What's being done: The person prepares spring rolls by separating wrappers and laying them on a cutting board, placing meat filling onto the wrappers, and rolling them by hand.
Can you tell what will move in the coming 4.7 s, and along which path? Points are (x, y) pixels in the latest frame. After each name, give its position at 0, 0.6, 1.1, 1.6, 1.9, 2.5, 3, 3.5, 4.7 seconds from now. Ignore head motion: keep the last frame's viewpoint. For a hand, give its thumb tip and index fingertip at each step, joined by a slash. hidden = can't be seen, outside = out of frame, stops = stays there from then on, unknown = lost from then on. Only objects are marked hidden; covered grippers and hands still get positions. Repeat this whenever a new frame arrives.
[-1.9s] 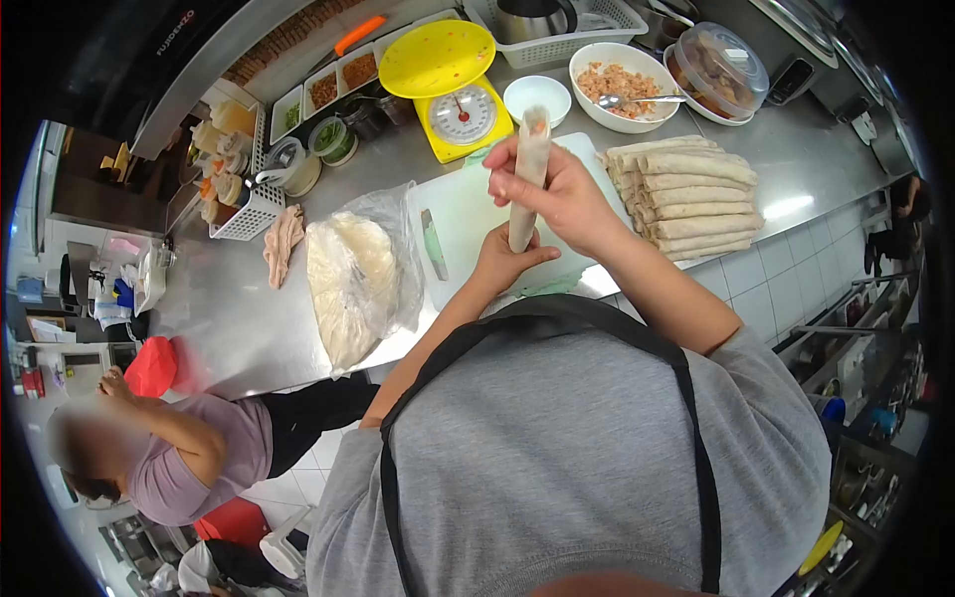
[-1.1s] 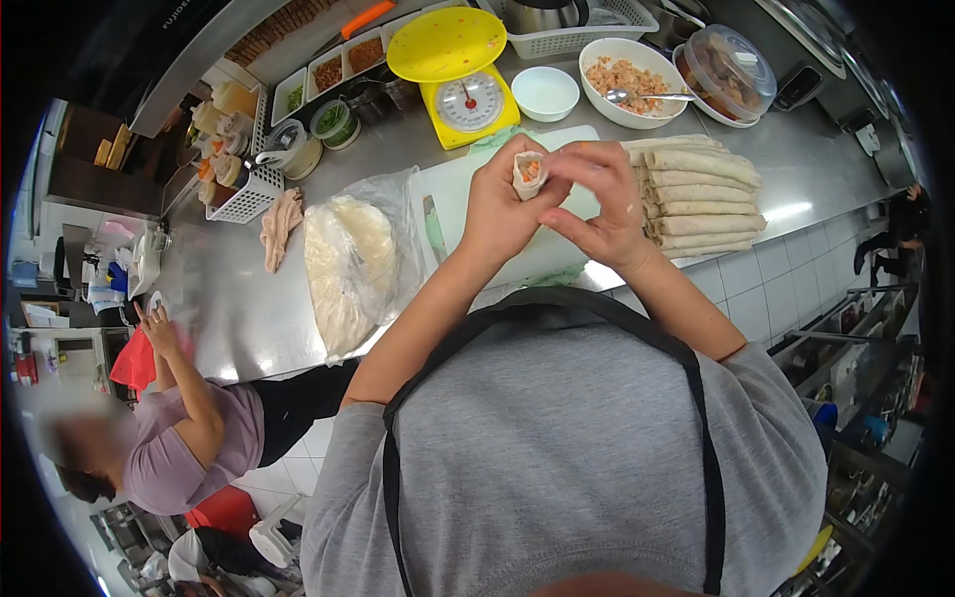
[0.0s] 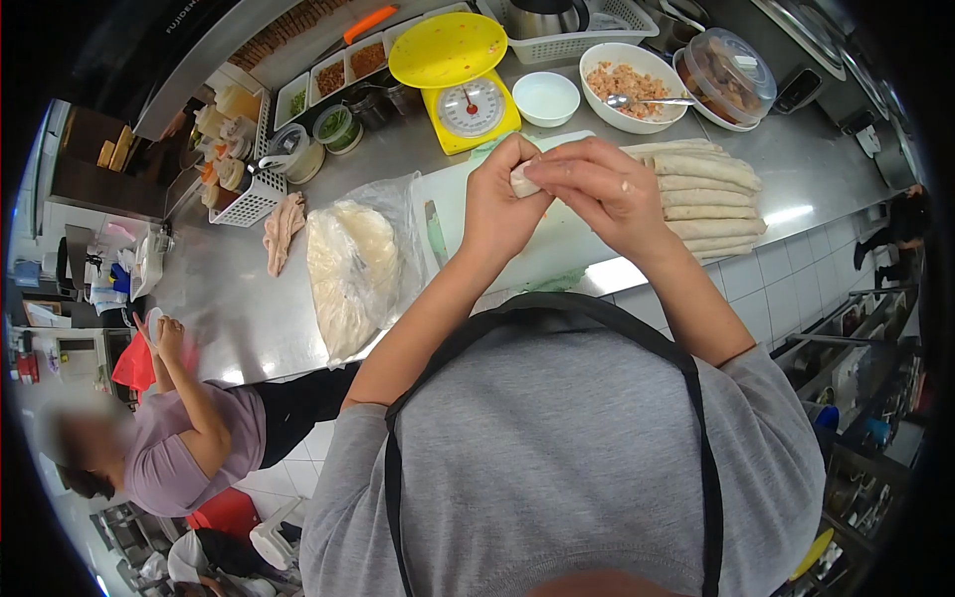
filled spring roll: (524, 184) (524, 183) (520, 184) (518, 189) (499, 183) (522, 198) (513, 183) (656, 200) hidden
left hand: (555, 178)/(540, 169) (557, 175)/(541, 168) (558, 175)/(549, 169) (555, 155)/(540, 153) (493, 126)/(474, 142) (526, 228)/(504, 181) (498, 198)/(493, 168) (619, 211)/(629, 181) (375, 291)/(360, 257)
right hand: (547, 184)/(540, 172) (535, 196)/(536, 174) (531, 188)/(532, 171) (521, 188)/(517, 157) (521, 228)/(512, 188) (530, 236)/(535, 183) (550, 188)/(545, 162) (693, 213)/(695, 191) (545, 204)/(537, 190)

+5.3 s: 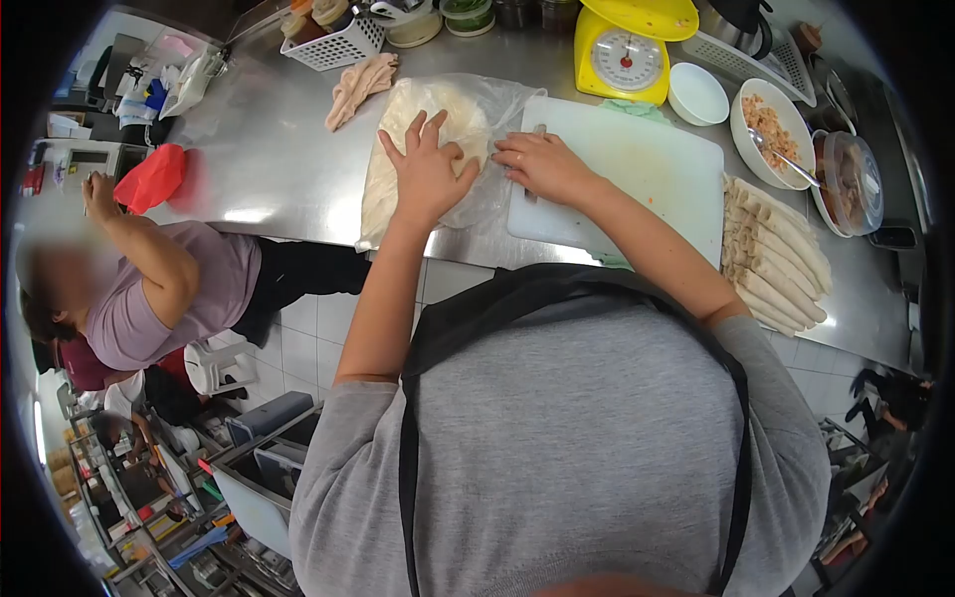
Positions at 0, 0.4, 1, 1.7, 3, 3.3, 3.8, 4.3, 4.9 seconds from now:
thin round spring roll wrapper: hidden hidden (467, 145) (521, 123) (580, 172) (584, 170) (593, 174) (641, 172) (670, 185)
thin round spring roll wrapper: hidden hidden hidden hidden hidden hidden (575, 168) (507, 137) (640, 186)
left hand: (468, 161)/(462, 160) (471, 157)/(457, 155) (443, 135)/(438, 134) (455, 149)/(437, 127) (604, 154)/(604, 146) (608, 159)/(610, 150) (595, 153)/(595, 153) (421, 108)/(439, 98) (649, 147)/(644, 133)
right hand: (510, 173)/(499, 158) (511, 173)/(500, 153) (451, 161)/(454, 151) (563, 60)/(537, 77) (619, 175)/(612, 154) (621, 168)/(616, 151) (638, 166)/(636, 158) (715, 184)/(713, 180) (631, 177)/(631, 132)

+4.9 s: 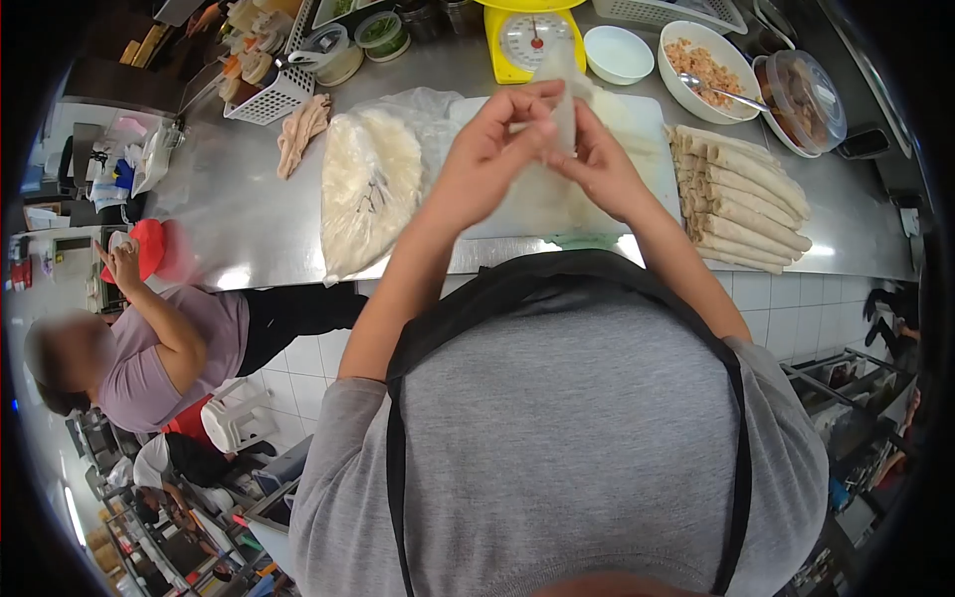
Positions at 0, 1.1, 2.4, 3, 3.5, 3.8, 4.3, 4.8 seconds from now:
thin round spring roll wrapper: (597, 149) (571, 147) (576, 154) (594, 166) (599, 106) (575, 152) (566, 167) (568, 161)
thin round spring roll wrapper: (546, 157) (474, 195) (380, 148) hidden hidden hidden hidden hidden
clear plastic bag of wrappers: (379, 179) (366, 179) (371, 165) stops
left hand: (538, 117)/(535, 104) (336, 185)/(340, 177) (299, 164)/(277, 156) (590, 116)/(598, 63) (531, 41)/(529, 28) (513, 171)/(515, 159) (508, 123)/(494, 107) (514, 118)/(503, 92)
right hand: (538, 151)/(534, 108) (444, 160)/(422, 151) (597, 104)/(604, 99) (603, 124)/(597, 110) (658, 97)/(655, 80) (636, 207)/(628, 189) (622, 110)/(624, 101) (615, 115)/(620, 100)

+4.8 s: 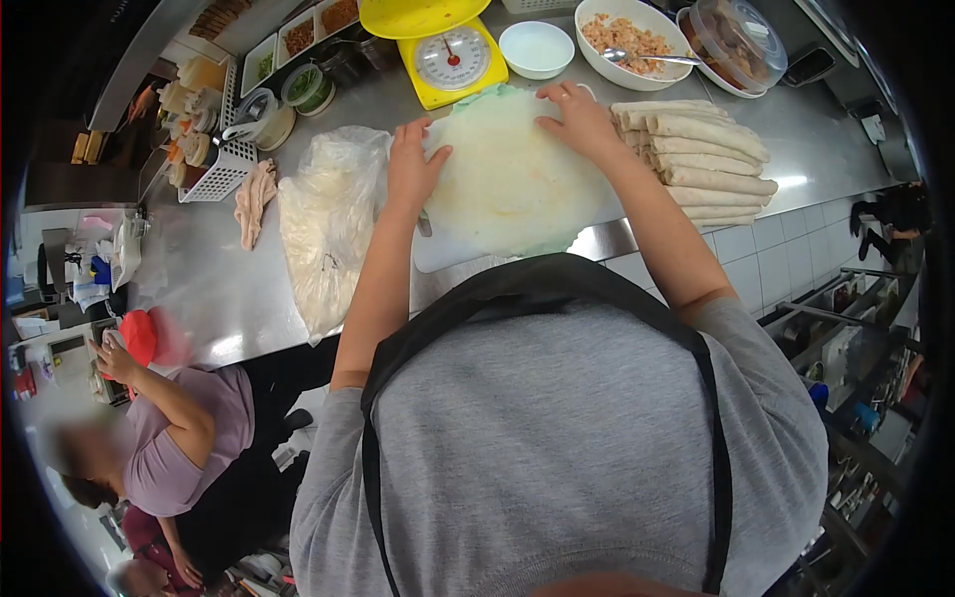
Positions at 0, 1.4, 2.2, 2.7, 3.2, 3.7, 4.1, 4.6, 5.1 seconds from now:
metal spoon: (645, 57) (638, 16) (654, 56) (661, 43) (667, 37) (637, 54) (638, 27) (652, 56) (658, 53)
right hand: (546, 111)/(547, 95) (647, 24)/(638, 24) (674, 54)/(669, 53) (673, 42)/(673, 39) (673, 29)/(675, 30) (639, 64)/(632, 60) (638, 40)/(628, 34) (648, 66)/(639, 64) (655, 67)/(646, 66)

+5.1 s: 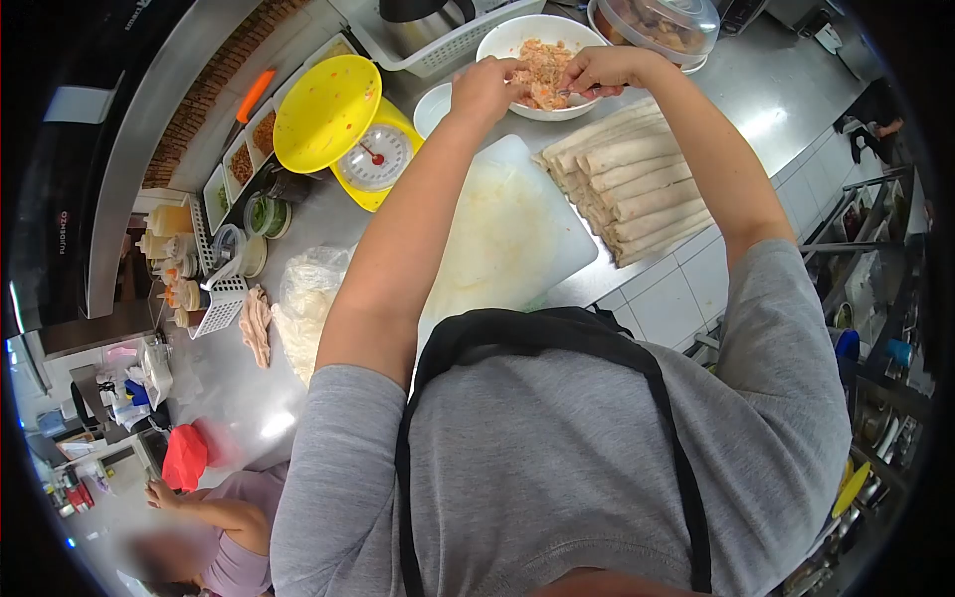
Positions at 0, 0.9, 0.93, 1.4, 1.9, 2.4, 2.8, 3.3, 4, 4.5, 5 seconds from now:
metal spoon: (566, 82) (575, 88) (575, 88) (570, 80) (554, 19) (259, 148) (227, 158) (537, 56) (591, 67) (595, 58) (599, 46)
scoop of pink meat filling: hidden hidden hidden (529, 89) (522, 25) (334, 98) (326, 128) stops
left hand: (527, 90)/(525, 67) (539, 101)/(528, 81) (536, 97)/(524, 76) (512, 97)/(503, 75) (508, 37)/(496, 20) (304, 100)/(286, 81) (312, 96)/(295, 80) (468, 96)/(460, 68) (522, 118)/(509, 104) (517, 95)/(504, 77) (500, 96)/(505, 75)
right hand: (574, 89)/(566, 91) (579, 98)/(571, 101) (579, 98)/(571, 100) (568, 91)/(558, 93) (567, 26)/(562, 27) (367, 69)/(341, 76) (333, 80)/(325, 77) (583, 34)/(577, 34) (594, 59)/(596, 56) (565, 87)/(559, 86) (548, 80)/(541, 76)

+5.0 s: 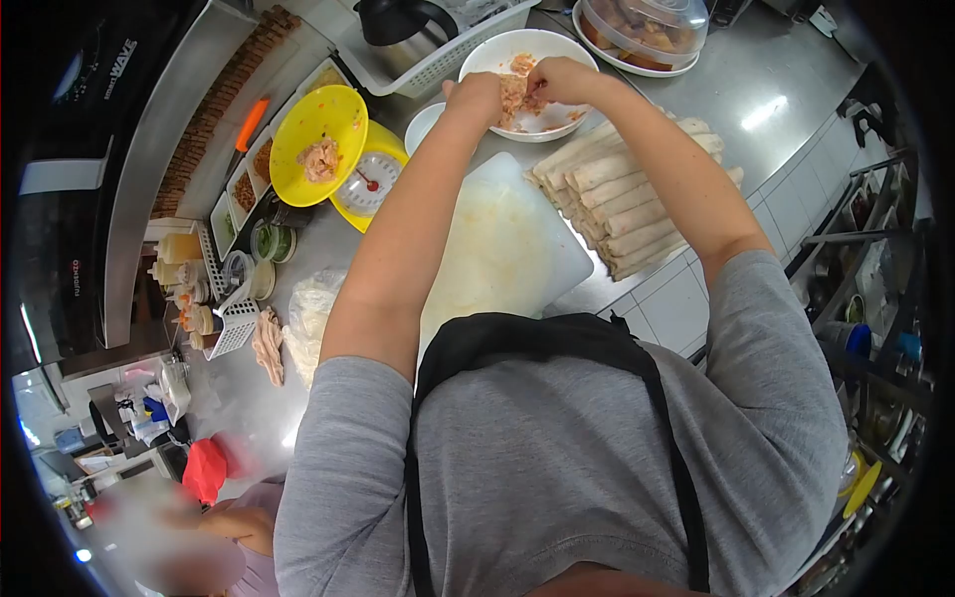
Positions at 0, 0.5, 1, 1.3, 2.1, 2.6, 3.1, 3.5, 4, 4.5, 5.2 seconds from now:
metal spoon: (534, 94) (554, 65) (436, 60) (266, 183) (520, 103) (510, 129) stops
scoop of pink meat filling: (513, 93) (524, 62) (438, 38) (314, 140) (313, 156) stops
left hand: (489, 113)/(492, 91) (507, 72)/(514, 49) (451, 54)/(437, 33) (312, 124)/(290, 102) (367, 263)/(353, 245) (409, 328)/(400, 313) (418, 327)/(411, 313) (415, 336)/(408, 321) (416, 337)/(409, 322) (418, 341)/(411, 326) (419, 346)/(412, 330)
right hand: (535, 93)/(528, 89) (554, 60)/(552, 62) (483, 32)/(485, 29) (344, 105)/(333, 96) (567, 63)/(565, 63) (516, 110)/(514, 110) (434, 81)/(430, 72) (334, 131)/(321, 122) (319, 123)/(314, 111) (373, 59)/(370, 51) (329, 144)/(311, 136)

